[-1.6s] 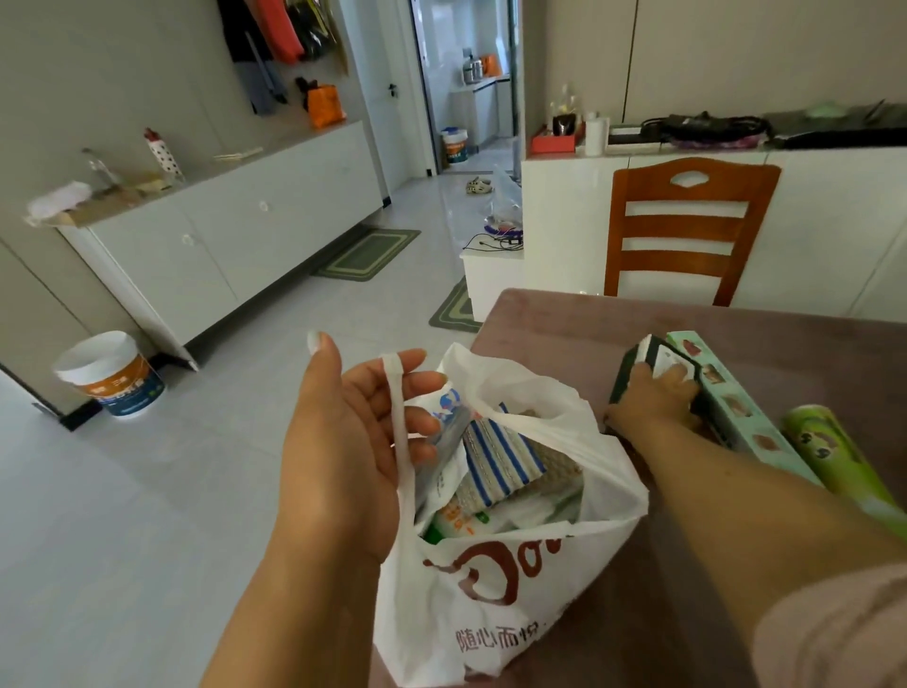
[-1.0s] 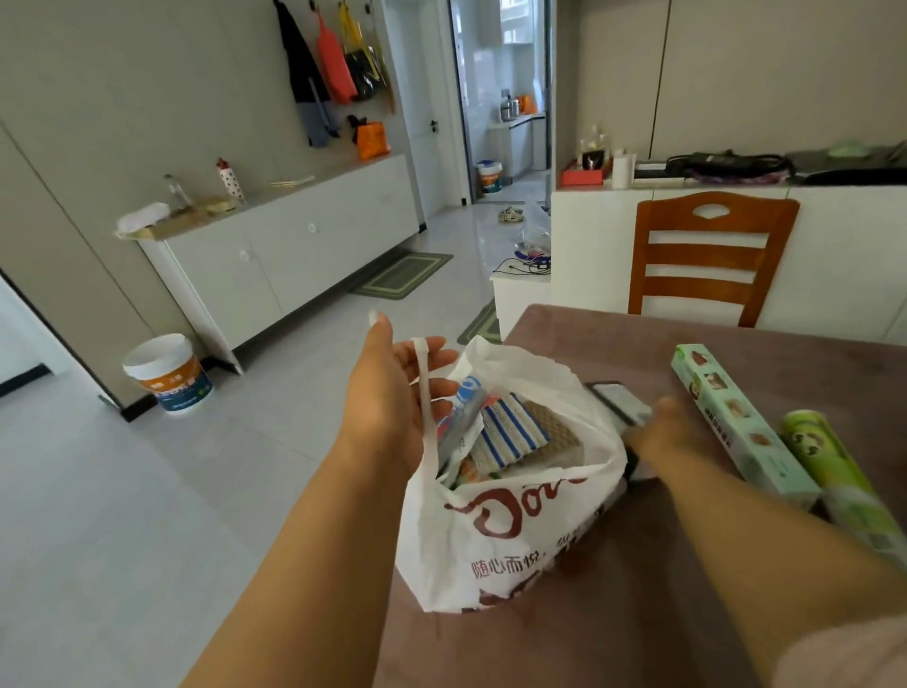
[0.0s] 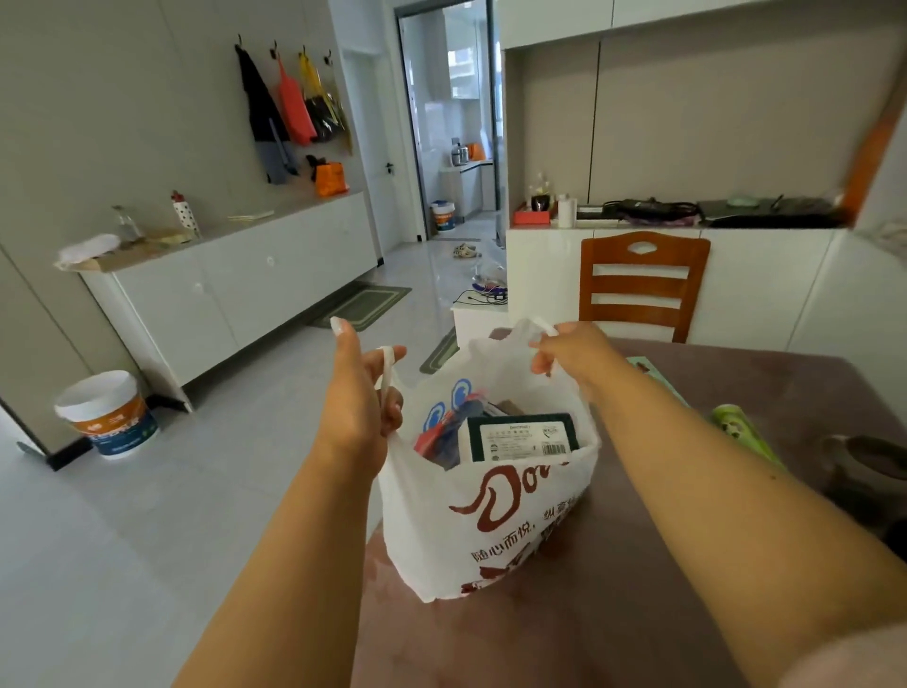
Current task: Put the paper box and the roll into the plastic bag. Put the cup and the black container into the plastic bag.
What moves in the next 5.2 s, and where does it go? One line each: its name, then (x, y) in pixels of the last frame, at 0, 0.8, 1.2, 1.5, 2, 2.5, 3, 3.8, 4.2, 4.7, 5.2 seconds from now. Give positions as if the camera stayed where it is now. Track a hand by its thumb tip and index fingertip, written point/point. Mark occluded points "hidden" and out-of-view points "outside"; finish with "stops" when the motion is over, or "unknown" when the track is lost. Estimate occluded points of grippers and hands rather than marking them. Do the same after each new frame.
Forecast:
white Dove plastic bag: (489, 487) (495, 490) (459, 480) (459, 480) (459, 480) (459, 480) (459, 480) (459, 480) (435, 507) (492, 508) (490, 509)
long mint-green paper box: (656, 377) (656, 377) (656, 377) (656, 377) (686, 412) (663, 427) (711, 483) (648, 451) (501, 519) (488, 446) (476, 445)
green and white cling film roll: (751, 440) (751, 440) (751, 440) (751, 440) (764, 495) (771, 498) (754, 491) (767, 460) (581, 478) (503, 397) hidden
left hand: (342, 317)/(415, 349) (357, 313)/(379, 361) (654, 354)/(678, 376) (718, 389)/(719, 395) (740, 402)/(713, 422) (687, 449)/(674, 425) (702, 489)/(715, 489) (535, 352)/(521, 340) (399, 396)/(398, 408) (333, 342)/(411, 365) (353, 322)/(422, 343)
right hand: (528, 351)/(536, 343) (538, 311)/(564, 291) (699, 344)/(696, 369) (769, 416)/(779, 439) (752, 461)/(773, 456) (739, 450)/(760, 458) (746, 427)/(711, 444) (776, 361)/(632, 350) (524, 390)/(500, 401) (516, 355)/(509, 393) (533, 403)/(562, 392)

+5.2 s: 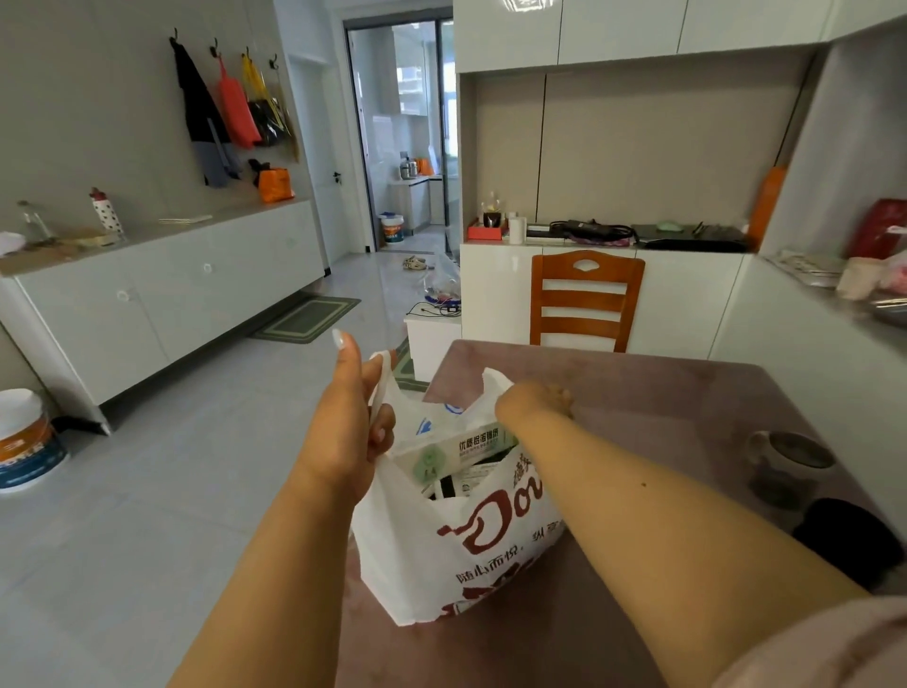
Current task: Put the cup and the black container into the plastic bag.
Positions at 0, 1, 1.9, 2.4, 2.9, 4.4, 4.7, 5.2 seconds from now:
white Dove plastic bag: (465, 518) (516, 429) (586, 483) (585, 481) (576, 487) (576, 485) (573, 489) (569, 482)
long mint-green paper box: (456, 454) (638, 422) stops
black cylindrical roll of bags: (848, 543) hidden (833, 559) (782, 471) (589, 411) (595, 414) (595, 414) (606, 393)
translucent grey cup: (788, 470) (788, 470) (788, 470) (788, 470) (788, 470) (630, 397) (634, 395) (702, 382)
left hand: (350, 332)/(411, 353) (406, 206)/(451, 250) (548, 287)/(569, 311) (548, 294)/(569, 311) (528, 287)/(552, 306) (514, 280)/(558, 323) (524, 280)/(566, 321) (525, 300)/(544, 326)
right hand: (509, 411)/(533, 400) (631, 215)/(622, 223) (796, 495)/(851, 484) (786, 430)/(825, 425) (620, 386)/(628, 400) (607, 374)/(607, 385) (577, 415)/(578, 423) (620, 385)/(629, 356)

